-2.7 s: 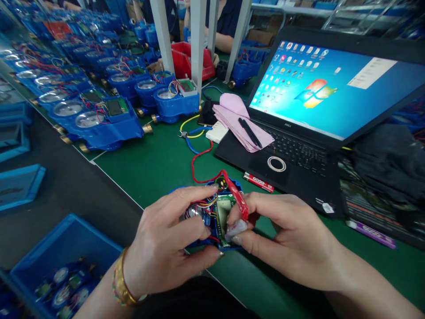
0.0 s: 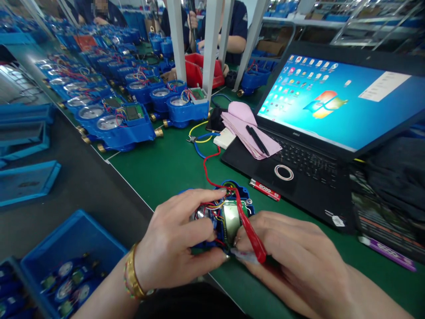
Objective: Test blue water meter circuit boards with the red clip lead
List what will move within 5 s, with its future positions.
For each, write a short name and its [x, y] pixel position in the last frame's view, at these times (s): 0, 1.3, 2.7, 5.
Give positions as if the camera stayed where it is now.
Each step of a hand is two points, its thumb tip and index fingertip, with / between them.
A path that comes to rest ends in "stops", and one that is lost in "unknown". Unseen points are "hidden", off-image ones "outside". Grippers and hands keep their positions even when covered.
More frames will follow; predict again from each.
red clip lead: [242, 215] [239, 214] [238, 211] [258, 209]

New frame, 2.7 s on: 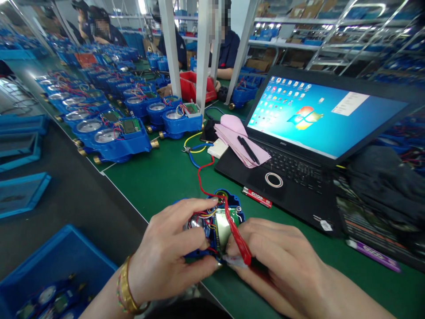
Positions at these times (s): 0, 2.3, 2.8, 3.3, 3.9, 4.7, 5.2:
red clip lead: [230, 220] [249, 217] [249, 217] [251, 213] [293, 219] hidden [325, 244]
blue water meter: [209, 226] hidden hidden hidden outside stops
blue water meter: [118, 140] [118, 140] [118, 140] [110, 136] [117, 146] [235, 240] [239, 243]

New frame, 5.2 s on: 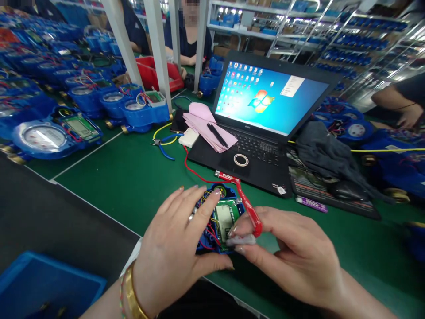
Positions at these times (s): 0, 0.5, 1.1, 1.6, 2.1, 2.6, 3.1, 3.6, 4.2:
red clip lead: [243, 197] [231, 191] [223, 197] [222, 203] [218, 210] [225, 212] [226, 209] stops
left hand: [234, 265]/[218, 197] [237, 266]/[218, 197] [236, 268]/[218, 198] [235, 267]/[218, 198] [235, 250]/[219, 198] [234, 256]/[218, 198] [233, 259]/[211, 193] [189, 217]/[197, 206] [196, 215]/[203, 211]
right hand: [239, 240]/[237, 240] [238, 243]/[234, 240] [237, 248]/[236, 244] [238, 249]/[233, 250] [234, 250]/[228, 253] [232, 251]/[228, 255] [235, 250]/[232, 255] stops

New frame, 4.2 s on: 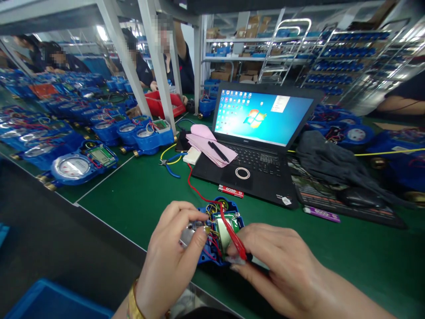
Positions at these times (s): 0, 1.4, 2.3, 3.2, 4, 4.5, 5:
red clip lead: [224, 220] [197, 183] stops
blue water meter: [209, 232] [210, 241] [207, 236] [209, 234] [216, 226] [222, 234] [219, 232]
left hand: [200, 228]/[206, 225] [203, 201]/[205, 205] [152, 234]/[148, 244] [167, 184]/[169, 196] [204, 210]/[205, 206] [212, 216]/[215, 218] [210, 212]/[207, 220]
right hand: [238, 259]/[236, 266] [250, 257]/[232, 212] [243, 263]/[229, 213] [253, 184]/[237, 190] [255, 164]/[240, 171] [255, 166]/[245, 177] [252, 167]/[240, 174]

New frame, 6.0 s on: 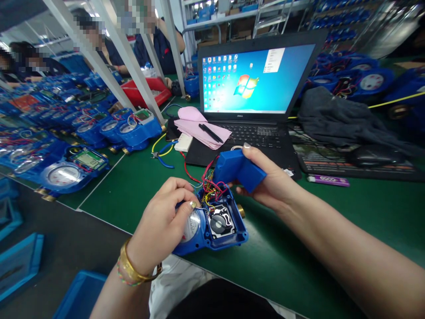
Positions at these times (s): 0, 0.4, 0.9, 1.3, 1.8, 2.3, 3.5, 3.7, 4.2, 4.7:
blue water meter: [207, 223] [207, 224] [205, 227] [204, 219] [207, 226] [200, 227] stops
left hand: [190, 200]/[197, 209] [191, 199]/[194, 210] [193, 209]/[194, 198] [215, 230]/[191, 175] [211, 247]/[208, 189] [191, 213]/[184, 176] [182, 199]/[181, 211] [182, 203]/[187, 207] [186, 209]/[189, 217] [173, 201]/[173, 214]
right hand: [240, 145]/[227, 153] [238, 147]/[230, 157] [230, 182]/[214, 166] [237, 230]/[216, 175] [243, 247]/[217, 186] [239, 237]/[216, 187] [240, 236]/[214, 193] stops

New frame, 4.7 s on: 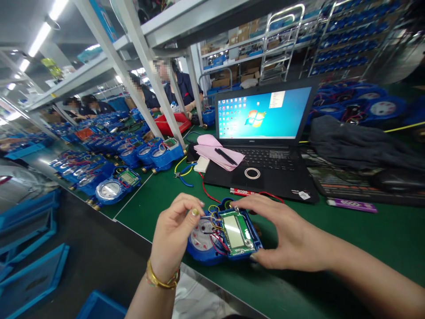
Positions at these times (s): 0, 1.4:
blue water meter: [220, 236] [226, 243]
left hand: [200, 209]/[200, 220] [210, 225]/[212, 230]

